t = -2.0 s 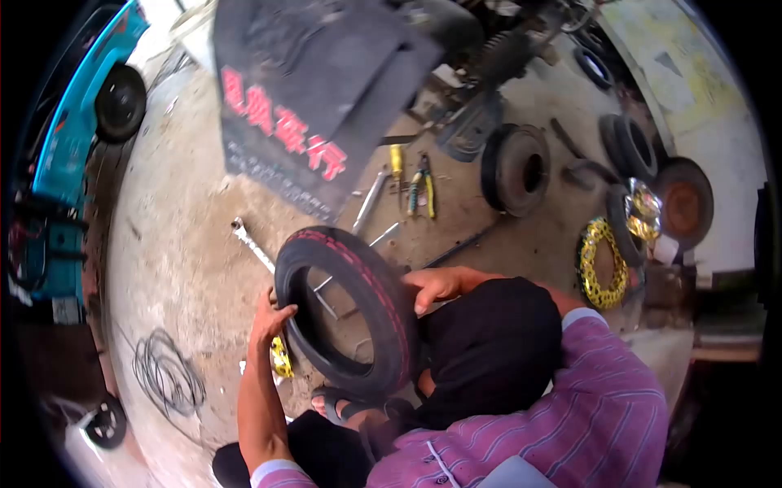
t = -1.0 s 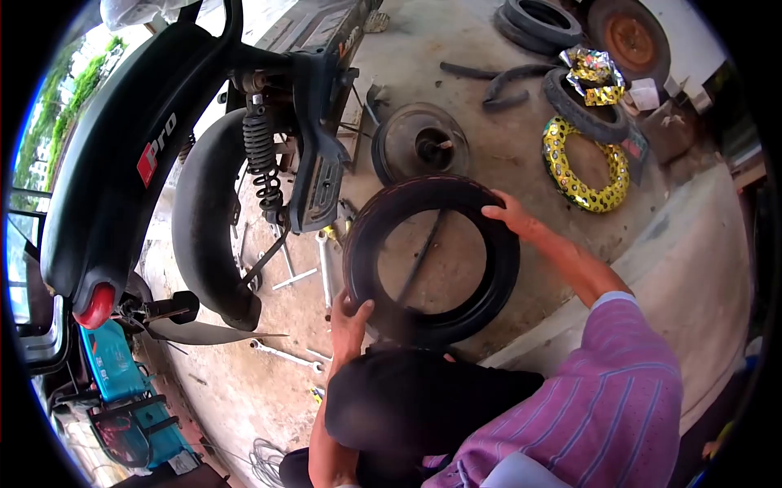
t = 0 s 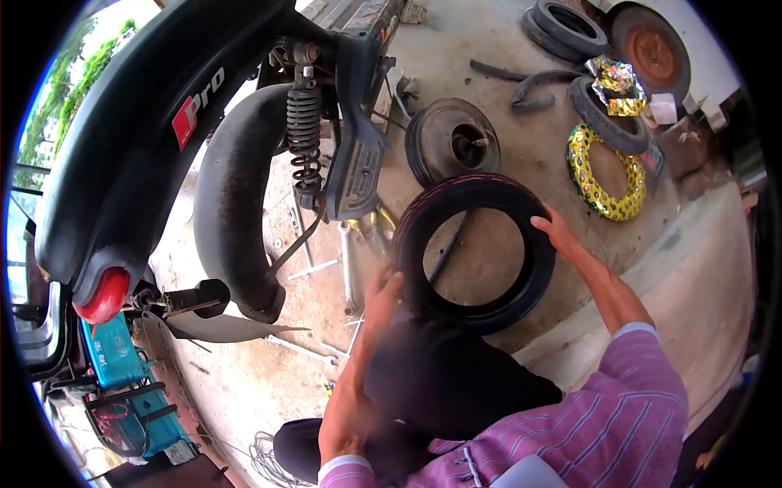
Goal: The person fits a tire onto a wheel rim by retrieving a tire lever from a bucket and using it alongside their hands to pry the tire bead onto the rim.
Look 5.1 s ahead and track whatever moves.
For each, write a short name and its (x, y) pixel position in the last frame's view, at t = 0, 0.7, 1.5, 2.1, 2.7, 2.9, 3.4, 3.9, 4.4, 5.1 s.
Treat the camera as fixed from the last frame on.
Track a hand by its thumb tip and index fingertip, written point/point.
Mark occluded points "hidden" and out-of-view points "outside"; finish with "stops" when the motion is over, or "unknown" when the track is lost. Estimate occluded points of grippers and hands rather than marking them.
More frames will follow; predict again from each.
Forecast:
black tire with red tread lines: (473, 254) (475, 260) (473, 260) (477, 248) (465, 154) (460, 150) (454, 154) (449, 158) (452, 159) (442, 159)
left hand: (399, 274)/(394, 262) (408, 281)/(401, 272) (405, 284)/(398, 274) (407, 275)/(399, 263) (410, 188)/(391, 177) (407, 176)/(386, 171) (396, 154)/(376, 163) (391, 168)/(374, 170) (374, 179)/(376, 179) (375, 184)/(369, 185)
right hand: (534, 218)/(530, 205) (531, 229)/(530, 214) (527, 226)/(527, 213) (536, 213)/(532, 199) (518, 107)/(517, 102) (508, 99)/(509, 95) (497, 97)/(499, 101) (490, 100)/(494, 103) (484, 88)/(492, 93) (471, 93)/(477, 94)

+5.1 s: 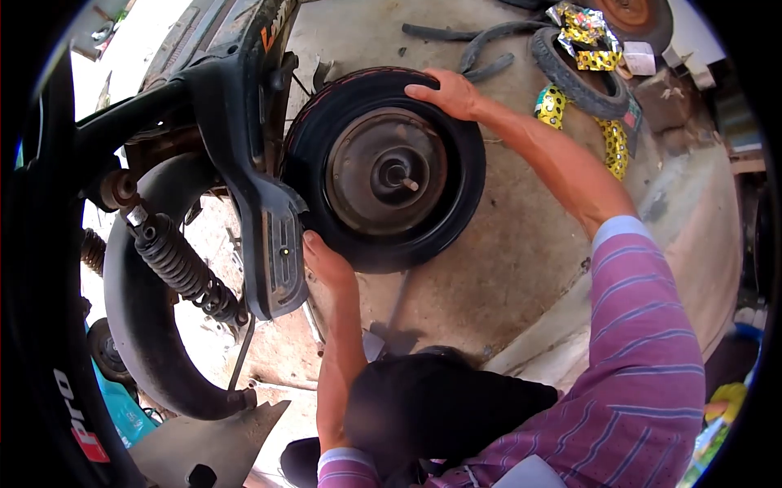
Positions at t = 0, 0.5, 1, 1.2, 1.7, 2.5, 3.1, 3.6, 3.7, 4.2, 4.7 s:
black tire with red tread lines: (384, 170) (386, 172) (378, 175) (384, 164) (389, 176) (334, 375) hidden hidden hidden hidden hidden
left hand: (306, 234)/(302, 227) (310, 239)/(309, 230) (323, 263)/(322, 256) (328, 317)/(336, 320) (312, 394)/(311, 386) outside outside outside outside (157, 483)/(164, 484) (96, 405)/(103, 407)
right hand: (407, 89)/(416, 81) (391, 100)/(407, 86) (396, 93)/(403, 80) (400, 84)/(408, 64) (395, 82)/(410, 74) (556, 467)/(597, 463) outside outside outside outside (151, 484)/outside

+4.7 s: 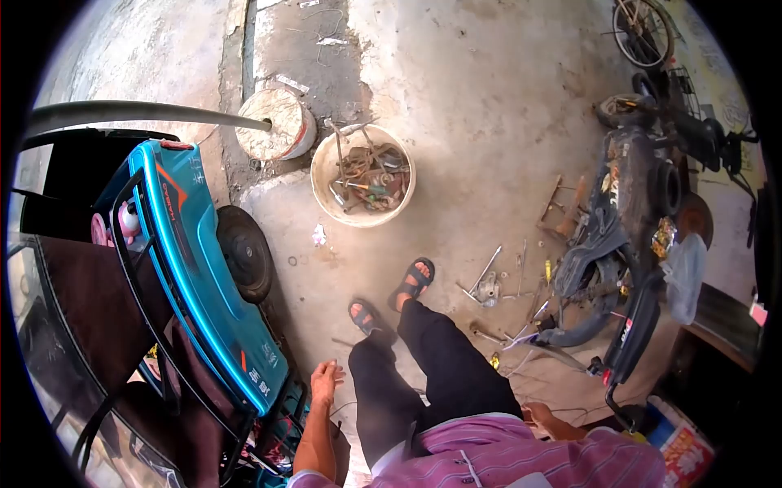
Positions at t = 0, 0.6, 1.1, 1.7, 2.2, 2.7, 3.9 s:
left hand: (333, 362)/(337, 362) (334, 239)/(338, 242) (380, 204)/(379, 206) (398, 197)/(386, 199) (397, 197)/(388, 191) (368, 198)/(363, 203) (384, 205)/(384, 206)
right hand: (524, 405)/(520, 409) (465, 423)/(461, 428) (454, 229)/(453, 232) (409, 154)/(412, 162) stops

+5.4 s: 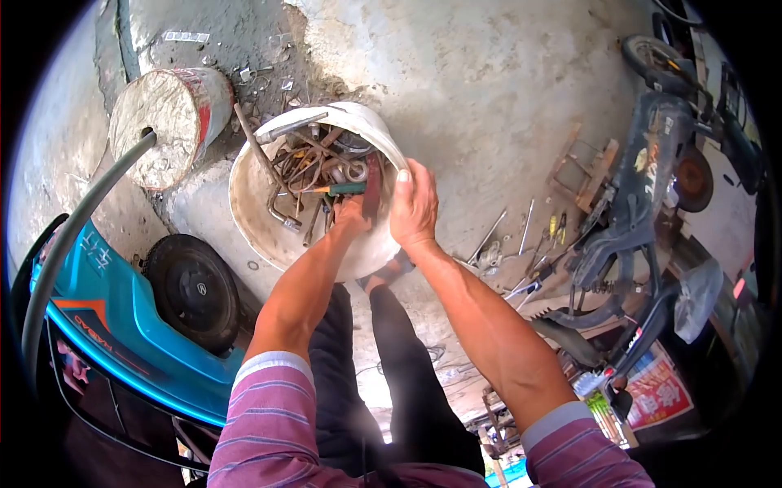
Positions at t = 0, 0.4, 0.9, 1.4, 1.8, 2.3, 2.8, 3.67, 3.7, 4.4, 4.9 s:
flat metal tire lever: hidden hidden hidden hidden (368, 194) (376, 255) (378, 353) (482, 401) (484, 402) (549, 401) (586, 382)
white plastic bucket of tools: (319, 189) (320, 188) (320, 190) (323, 189) (322, 188) (312, 185) (314, 185) (319, 165) stops
left hand: (376, 213)/(370, 198) (363, 207)/(360, 197) (345, 169)/(373, 176) (350, 170)/(380, 182) (369, 203)/(373, 207) (376, 280)/(373, 284) (379, 414)/(376, 411) (490, 416)/(487, 407) (493, 417)/(491, 407) (543, 404)/(540, 402) (591, 375)/(586, 374)
right hand: (402, 174)/(407, 161) (399, 174)/(409, 160) (399, 176)/(406, 162) (401, 173)/(406, 160) (401, 175)/(409, 161) (403, 174)/(410, 162) (440, 246)/(457, 216) (476, 416)/(467, 416) (477, 416)/(468, 417) (542, 414)/(541, 408) (581, 395)/(581, 389)

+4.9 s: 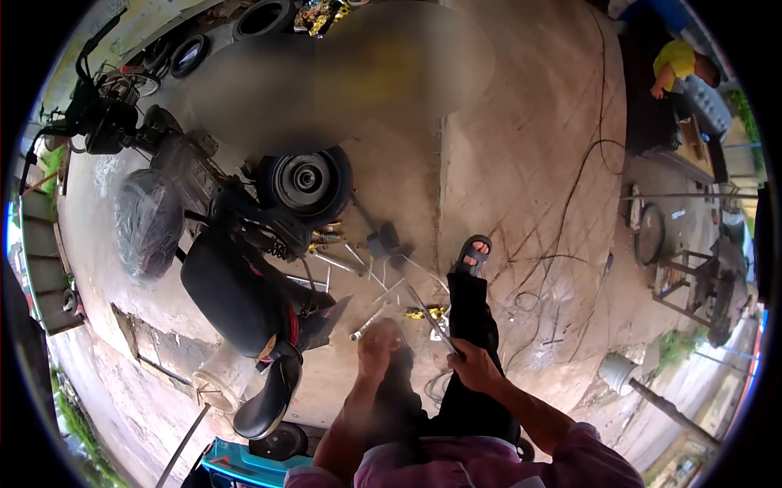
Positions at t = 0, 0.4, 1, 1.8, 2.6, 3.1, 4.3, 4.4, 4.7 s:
black tire with red tread lines: (304, 183) (304, 183) (304, 183) (304, 182) (313, 185) (319, 189) (326, 190) stops
flat metal tire lever: (435, 326) (467, 164) (348, 144) (350, 220) (355, 215) (333, 203) (342, 215) stops
left hand: (389, 327)/(394, 328) (382, 257)/(385, 259) (350, 134)/(367, 130) (346, 213)/(354, 215) (347, 220)/(347, 214) (337, 204)/(335, 193) (329, 207)/(334, 218) stops
right hand: (451, 355)/(449, 340) (493, 187)/(484, 179) (372, 135)/(357, 130) (281, 150)/(264, 141) (288, 154)/(279, 148) (286, 154)/(285, 152) (290, 154)/(275, 153) stops

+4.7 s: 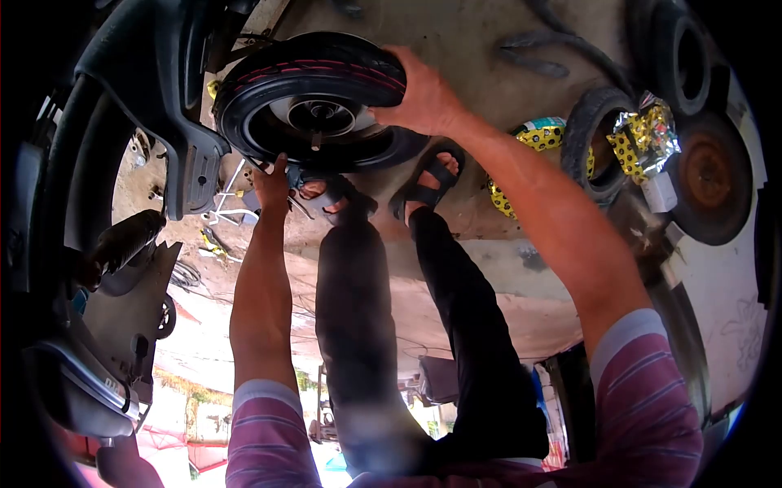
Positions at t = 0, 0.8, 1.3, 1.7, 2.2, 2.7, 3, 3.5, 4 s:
black tire with red tread lines: (321, 106) (317, 119) (325, 131) (335, 153) (334, 153) (328, 142) (327, 137) (341, 115) (337, 100)
flat metal tire lever: (276, 183) (289, 229) (347, 175) (354, 166) (363, 151) (362, 141) (364, 140) (415, 183) (436, 187)
left hand: (284, 154)/(269, 161) (295, 240)/(298, 233) (350, 189)/(341, 187) (358, 178)/(357, 179) (364, 165)/(363, 159) (363, 151)/(359, 150) (364, 149)/(356, 153) (425, 147)/(434, 165) (437, 132)/(446, 138)
right hand: (373, 111)/(383, 50) (391, 113)/(399, 56) (393, 115)/(398, 59) (387, 119)/(384, 63) (381, 124)/(383, 67) (387, 121)/(387, 67) (392, 120)/(391, 68) (415, 116)/(415, 64) (353, 91)/(357, 41)

